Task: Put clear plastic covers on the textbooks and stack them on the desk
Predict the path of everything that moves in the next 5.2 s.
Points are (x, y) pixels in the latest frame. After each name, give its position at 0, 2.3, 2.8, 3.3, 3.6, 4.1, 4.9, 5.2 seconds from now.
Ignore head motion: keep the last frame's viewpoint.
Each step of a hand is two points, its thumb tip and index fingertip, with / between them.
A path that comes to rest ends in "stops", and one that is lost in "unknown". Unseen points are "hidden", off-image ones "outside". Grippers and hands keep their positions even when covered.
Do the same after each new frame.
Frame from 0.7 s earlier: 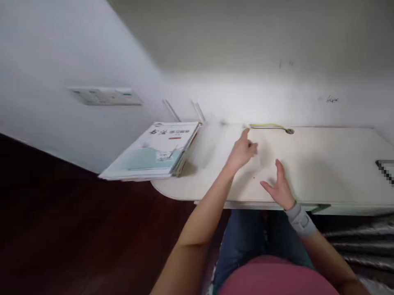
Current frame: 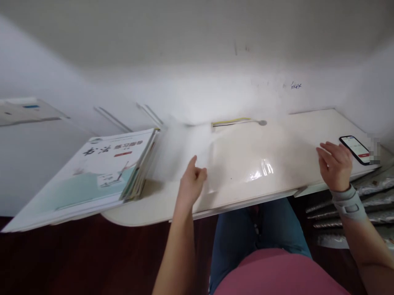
white and teal calligraphy textbook: (98, 174) (104, 180) (86, 184) (225, 156) (264, 155) (283, 147) (241, 160) (245, 162)
left hand: (205, 169)/(196, 156) (66, 196)/(62, 203) outside/(1, 237) (189, 183)/(188, 185) (238, 176)/(238, 176) (285, 192)/(281, 169) (228, 178)/(219, 171) (232, 181)/(223, 171)
right hand: (320, 155)/(316, 150) (290, 177)/(288, 171) (289, 175)/(288, 169) (288, 173)/(286, 167) (289, 169)/(283, 163) (303, 159)/(297, 152) (277, 180)/(278, 168) (277, 180)/(278, 168)

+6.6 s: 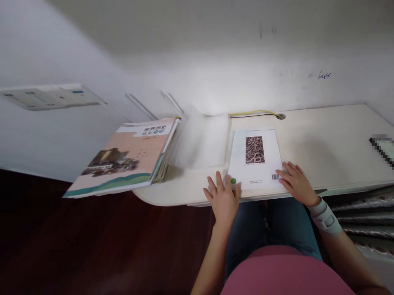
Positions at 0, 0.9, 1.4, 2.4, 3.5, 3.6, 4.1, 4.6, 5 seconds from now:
white and teal calligraphy textbook: (256, 160) (261, 155) (265, 155) (271, 156) stops
clear plastic book cover: (283, 157) (285, 155) (288, 152) (293, 153) stops
left hand: (238, 186)/(232, 177) (280, 188)/(272, 169) (306, 176)/(303, 159) (313, 177)/(311, 166) (313, 181)/(309, 171) (310, 173)/(306, 167) (299, 143)/(301, 137) (300, 142)/(295, 132) (301, 141)/(298, 136)
right hand: (281, 179)/(276, 172) (277, 176)/(274, 182) (304, 161)/(306, 173) (315, 184)/(317, 165) (312, 175)/(311, 162) (309, 171)/(308, 159) stops

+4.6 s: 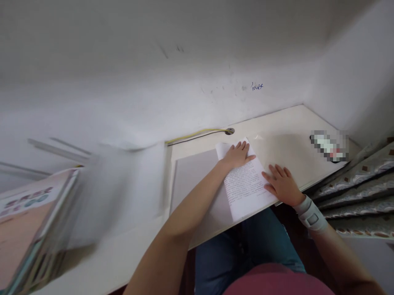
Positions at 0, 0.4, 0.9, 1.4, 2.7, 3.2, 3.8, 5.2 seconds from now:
white and teal calligraphy textbook: (222, 182) (224, 182) (224, 180) (223, 180) (227, 178) (226, 177) (225, 178) (230, 177)
clear plastic book cover: (247, 171) (248, 171) (247, 173) (247, 173) (245, 174) (243, 175) (239, 178) (241, 180)
left hand: (254, 156)/(249, 145) (254, 155)/(252, 148) (260, 162)/(253, 150) (261, 164)/(253, 151) (263, 158)/(256, 146) (271, 186)/(261, 169) (273, 180)/(260, 167) (283, 176)/(267, 161)
right hand: (266, 185)/(263, 173) (266, 185)/(263, 173) (266, 185)/(264, 171) (269, 182)/(266, 169) (272, 182)/(270, 171) (274, 198)/(271, 185) (277, 186)/(274, 179) (289, 172)/(285, 164)

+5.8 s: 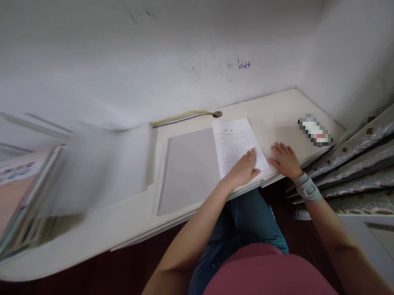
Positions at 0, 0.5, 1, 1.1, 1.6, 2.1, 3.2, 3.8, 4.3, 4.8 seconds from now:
white and teal calligraphy textbook: (216, 160) (217, 159) (217, 160) (216, 159) (219, 157) (220, 158) (223, 158) (224, 157) (223, 157) (225, 154)
left hand: (258, 170)/(254, 150) (262, 168)/(253, 148) (255, 170)/(249, 152) (257, 168)/(251, 150) (262, 168)/(257, 150) (248, 154)/(234, 142) (254, 156)/(246, 140) (188, 173)/(178, 163) (183, 175)/(173, 164) (185, 176)/(174, 165)
right hand: (269, 159)/(271, 147) (267, 162)/(272, 147) (266, 163)/(272, 147) (266, 163)/(272, 147) (266, 163)/(272, 148) (266, 163)/(272, 147) (268, 163)/(271, 146) (235, 179)/(239, 161) (234, 176)/(240, 160) (236, 179)/(243, 161)

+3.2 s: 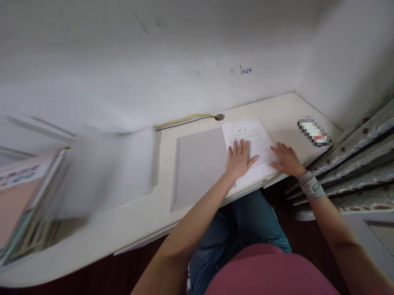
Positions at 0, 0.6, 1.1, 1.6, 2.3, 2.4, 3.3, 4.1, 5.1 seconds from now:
left hand: (257, 156)/(248, 142) (194, 174)/(182, 165) (189, 176)/(178, 166) (190, 177)/(179, 167) (189, 177)/(176, 167) (191, 178)/(178, 167) (190, 179)/(177, 167) (177, 167)/(174, 163) (201, 164)/(200, 157)
right hand: (270, 163)/(272, 147) (239, 179)/(243, 162) (238, 177)/(243, 161) (240, 179)/(246, 162) (240, 182)/(249, 162) (239, 180)/(249, 161) (233, 177)/(236, 162) (234, 174)/(239, 159) (256, 148)/(256, 140)

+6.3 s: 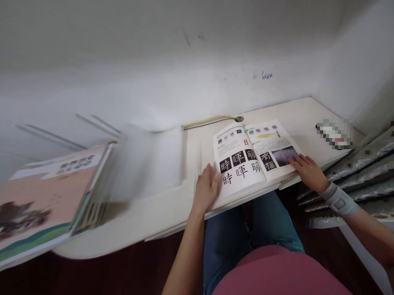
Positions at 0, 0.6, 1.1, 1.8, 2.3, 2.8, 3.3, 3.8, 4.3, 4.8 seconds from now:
white and teal calligraphy textbook: (254, 156) (273, 149) (272, 150) (271, 148) (271, 149) (270, 150) (271, 150) (271, 148) (265, 148) (261, 154)
clear plastic book cover: (251, 157) (256, 152) (244, 156) (243, 156) (243, 157) (242, 157) (242, 157) (242, 157) (240, 156) (242, 159)
left hand: (218, 174)/(210, 164) (277, 161)/(269, 142) (228, 174)/(221, 165) (269, 169)/(262, 157) (269, 169)/(262, 157) (265, 168)/(263, 162) (266, 169)/(265, 162) (266, 169)/(265, 162) (244, 168)/(241, 161) (232, 173)/(222, 163)
right hand: (302, 169)/(289, 160) (312, 153)/(306, 149) (299, 159)/(299, 151) (299, 149)/(297, 147) (296, 148)/(292, 146) (287, 142)/(288, 138) (289, 141)/(293, 143) unknown

